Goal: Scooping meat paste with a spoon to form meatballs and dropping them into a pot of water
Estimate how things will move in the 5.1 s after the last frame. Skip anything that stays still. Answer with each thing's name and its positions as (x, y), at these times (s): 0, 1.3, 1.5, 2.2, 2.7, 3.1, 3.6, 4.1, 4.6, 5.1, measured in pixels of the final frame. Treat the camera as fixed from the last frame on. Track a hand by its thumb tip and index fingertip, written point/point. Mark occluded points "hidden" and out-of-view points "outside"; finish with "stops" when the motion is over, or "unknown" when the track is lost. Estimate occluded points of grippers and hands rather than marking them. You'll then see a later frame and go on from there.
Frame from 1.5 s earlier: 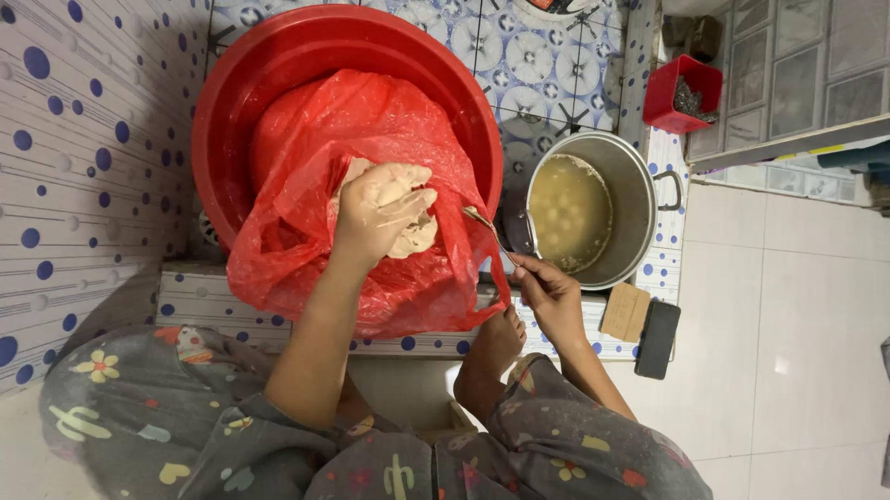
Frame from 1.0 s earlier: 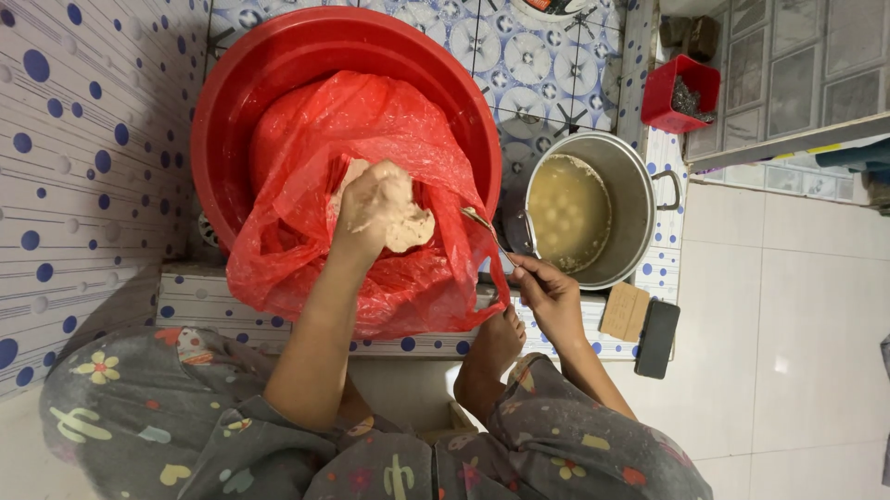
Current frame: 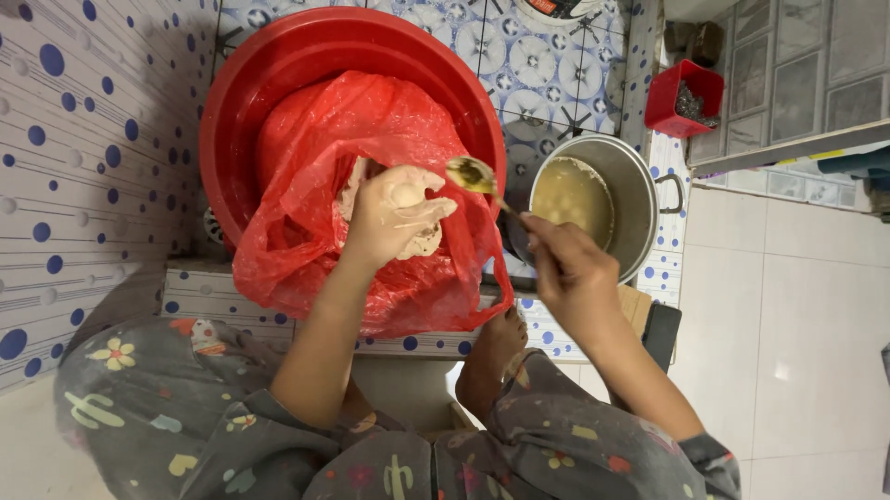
gold spoon: (491, 196) (575, 217) (566, 225) (475, 255) (479, 247) (483, 245) (491, 237) stops
lump of pale meat paste: (414, 215) (408, 206) (412, 205) (419, 221) (439, 210) (399, 201) (415, 213) stops
pale meatball: (405, 194) (561, 194) hidden hidden hidden hidden hidden hidden hidden hidden
left hand: (449, 215)/(435, 186) (419, 204)/(414, 213) (423, 205)/(417, 214) (433, 182)/(396, 188) (473, 210)/(468, 201) (430, 183)/(408, 178) (439, 202)/(425, 202) (452, 203)/(432, 204) (447, 208)/(436, 195) (446, 205)/(442, 197)
right hand: (531, 241)/(520, 223) (587, 241)/(584, 231) (579, 246)/(575, 237) (501, 275)/(489, 266) (502, 267)/(490, 258) (511, 282)/(501, 269) (517, 267)/(508, 254) stops

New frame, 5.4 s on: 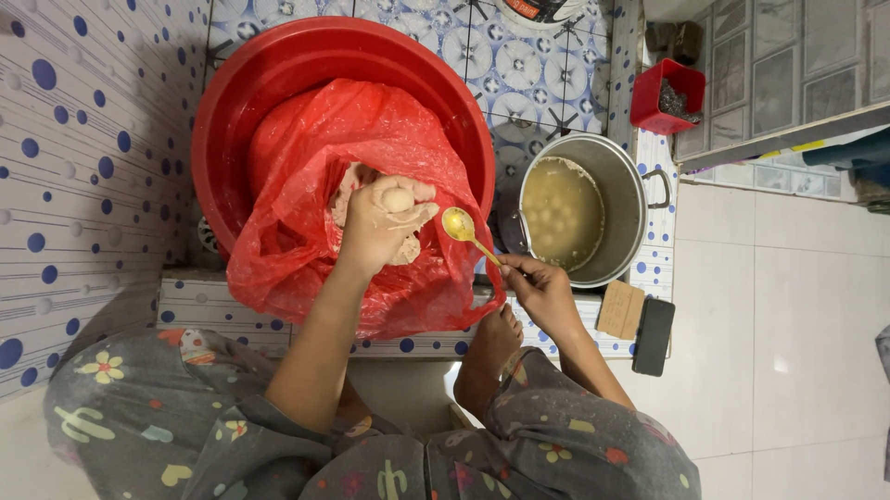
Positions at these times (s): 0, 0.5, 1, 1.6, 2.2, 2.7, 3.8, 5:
gold spoon: (474, 240) (485, 210) (438, 192) (462, 211) (558, 211) (546, 225) (571, 228) (496, 189)
lump of pale meat paste: (400, 215) (396, 217) (398, 224) (409, 200) (387, 205) (373, 209) (386, 206) (398, 214)
pale meatball: (396, 200) (395, 199) (394, 197) (440, 191) hidden hidden hidden hidden
left hand: (439, 212)/(427, 194) (423, 217)/(416, 195) (433, 208)/(415, 215) (417, 196)/(415, 198) (381, 234)/(373, 201) (388, 224)/(377, 214) (418, 200)/(395, 197) (420, 208)/(413, 188)
right hand: (499, 268)/(491, 256) (517, 244)/(508, 231) (489, 235)/(471, 219) (493, 238)/(484, 225) (568, 234)/(563, 223) (568, 240)/(559, 233) (587, 245)/(578, 240) (522, 225)/(516, 212)

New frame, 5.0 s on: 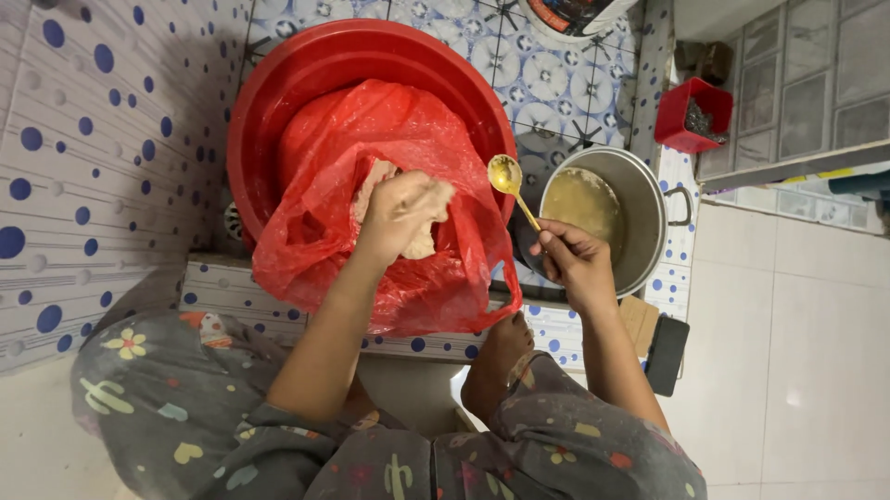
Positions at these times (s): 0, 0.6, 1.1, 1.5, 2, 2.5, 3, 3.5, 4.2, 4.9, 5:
gold spoon: (519, 197) (511, 201) (474, 196) (458, 220) (531, 216) (579, 235) (482, 243) (478, 248) (497, 241) stops
lump of pale meat paste: (421, 215) (414, 211) (427, 217) (422, 240) (416, 212) (416, 216) (427, 218) (442, 211) (402, 204) (414, 211) (419, 213)
pale meatball: hidden hidden (424, 203) (423, 203) (510, 186) hidden hidden hidden hidden hidden hidden
left hand: (443, 211)/(438, 191) (441, 201)/(427, 202) (457, 222)/(443, 200) (446, 213)/(438, 216) (429, 211)/(420, 212) (428, 211)/(420, 219) (431, 175)/(416, 195) (469, 212)/(469, 203) (409, 173)/(408, 187) (437, 200)/(432, 180) (452, 195)/(443, 187)
right hand: (542, 234)/(536, 221) (536, 236)/(531, 223) (520, 242)/(503, 227) (495, 260)/(480, 241) (551, 244)/(548, 234) (590, 255)/(587, 248) (511, 268)/(502, 260) (504, 270)/(494, 266) (519, 266)/(509, 257) stops

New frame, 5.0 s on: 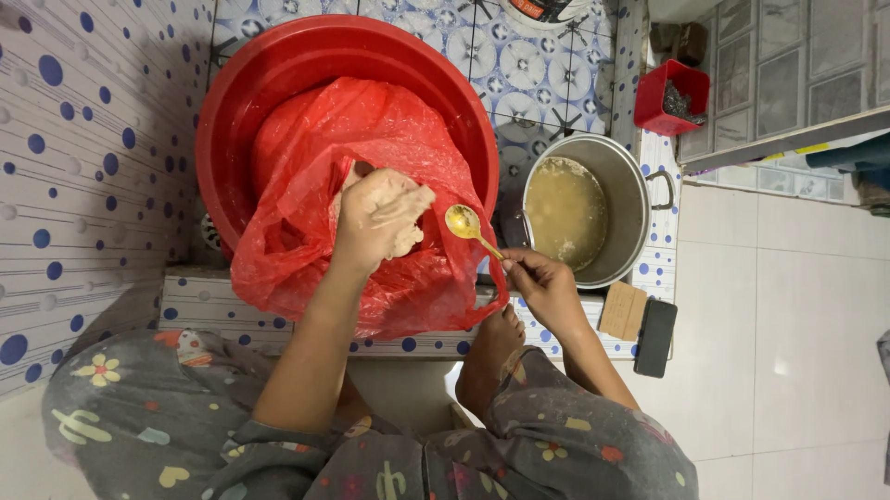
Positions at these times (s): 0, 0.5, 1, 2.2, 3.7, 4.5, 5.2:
gold spoon: (478, 237) (479, 238) (480, 237) (440, 226) (457, 254) (446, 259) (449, 255)
lump of pale meat paste: (398, 215) (394, 213) (397, 214) (404, 242) (404, 222) (394, 202) (395, 209)
pale meatball: hidden hidden (387, 199) (412, 211) hidden hidden hidden
left hand: (430, 195)/(421, 187) (421, 199)/(408, 202) (422, 203)/(410, 210) (422, 228)/(419, 215) (412, 191)/(409, 190) (429, 201)/(403, 202) (423, 197)/(410, 206)
right hand: (501, 265)/(492, 255) (500, 264)/(491, 255) (501, 263)/(491, 254) (469, 251)/(455, 242) (490, 276)/(473, 266) (478, 280)/(465, 271) (481, 278)/(468, 269)

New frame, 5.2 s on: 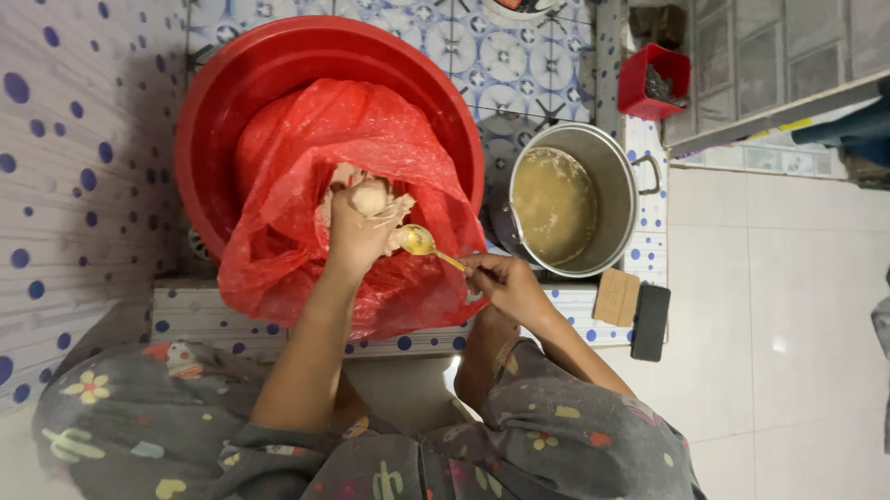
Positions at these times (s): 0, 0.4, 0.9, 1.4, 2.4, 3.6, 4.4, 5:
gold spoon: (437, 253) (437, 251) (437, 252) (436, 251) (419, 213) (556, 190) (435, 255) (445, 247)
lump of pale meat paste: (378, 210) (383, 208) (385, 206) (384, 213) (396, 235) (387, 222) (379, 201) (375, 202)
left hand: (407, 196)/(393, 206) (409, 204)/(402, 189) (410, 209)/(389, 207) (406, 213)/(401, 211) (417, 210)/(410, 214) (404, 200)/(388, 210) (398, 190)/(398, 183) (372, 175)/(395, 200)
right hand: (469, 274)/(456, 266) (466, 273)/(455, 265) (469, 274)/(457, 265) (469, 275)/(457, 266) (458, 250)/(440, 234) (565, 216)/(562, 208) (476, 275)/(460, 266) (477, 276)/(463, 265)

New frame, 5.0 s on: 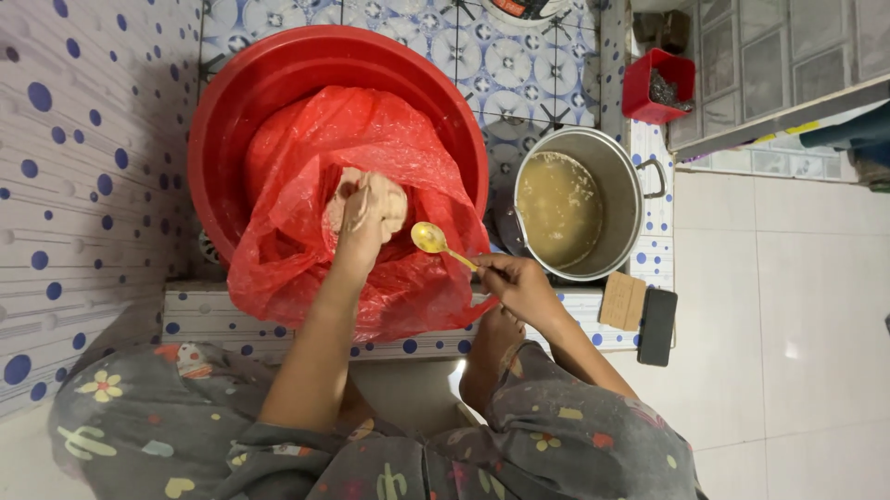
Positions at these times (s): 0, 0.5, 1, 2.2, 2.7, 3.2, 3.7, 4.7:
gold spoon: (448, 250) (447, 249) (447, 249) (427, 201) (435, 234) (554, 212) (553, 187) (438, 267)
lump of pale meat paste: (378, 206) (389, 211) (393, 206) (396, 225) (391, 219) (388, 213) (392, 217) (381, 208)
pale meatball: hidden (382, 205) (384, 203) (387, 208) (409, 216) (539, 194) hidden hidden
left hand: (375, 179)/(398, 203) (407, 210)/(404, 216) (427, 214)/(417, 186) (426, 218)/(411, 223) (407, 219)/(406, 220) (401, 216)/(393, 221) (412, 202)/(391, 212) (379, 178)/(382, 192)
right hand: (479, 278)/(465, 268) (482, 276)/(466, 267) (481, 278)/(466, 267) (476, 242)/(457, 226) (468, 254)/(454, 245) (562, 232)/(559, 225) (567, 217)/(564, 207) (477, 281)/(461, 274)

